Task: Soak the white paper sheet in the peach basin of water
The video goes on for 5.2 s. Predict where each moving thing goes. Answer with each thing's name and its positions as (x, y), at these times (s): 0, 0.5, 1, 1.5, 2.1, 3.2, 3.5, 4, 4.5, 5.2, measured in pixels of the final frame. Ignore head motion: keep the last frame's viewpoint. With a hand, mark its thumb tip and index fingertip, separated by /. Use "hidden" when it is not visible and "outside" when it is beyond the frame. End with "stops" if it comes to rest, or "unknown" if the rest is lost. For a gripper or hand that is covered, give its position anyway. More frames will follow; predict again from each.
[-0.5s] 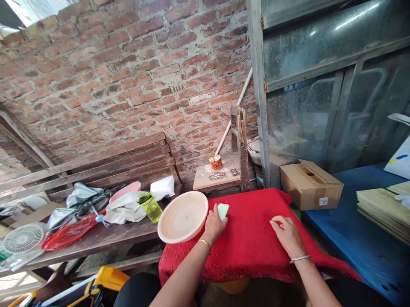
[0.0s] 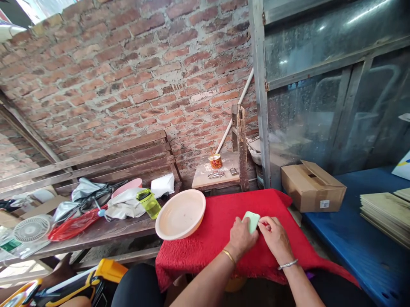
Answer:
light green scrub brush: (250, 222) (241, 210) (215, 227) (241, 230) (241, 244) (210, 230) (234, 225) (202, 239) (255, 241) (243, 245)
left hand: (253, 230)/(247, 220) (245, 218)/(238, 210) (220, 233)/(214, 224) (246, 243)/(239, 229) (244, 260)/(237, 241) (216, 239)/(210, 229) (240, 236)/(233, 226) (207, 248)/(202, 236) (262, 255)/(254, 238) (247, 263)/(239, 241)
right hand: (260, 222)/(259, 224) (258, 224)/(258, 228) (257, 228)/(257, 231) (258, 229)/(258, 230) (257, 233)/(257, 232) (253, 236)/(253, 238) (256, 234)/(255, 236) stops

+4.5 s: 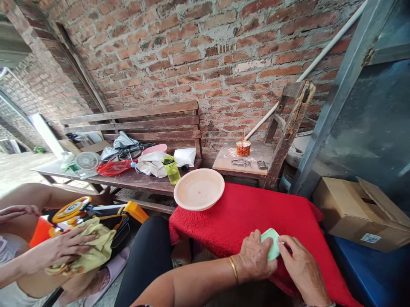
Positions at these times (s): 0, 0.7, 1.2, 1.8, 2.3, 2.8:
light green scrub brush: (270, 244) (254, 241) (221, 231) (266, 254) (216, 224) (258, 253)
left hand: (276, 261)/(269, 240) (255, 259)/(251, 236) (223, 244)/(221, 227) (269, 275)/(263, 247) (220, 236)/(215, 221) (261, 279)/(258, 252)
right hand: (279, 241)/(277, 243) (279, 241)/(277, 242) (277, 241)/(275, 242) (276, 240)/(275, 241) (275, 241)/(274, 242) (265, 246)/(265, 238)

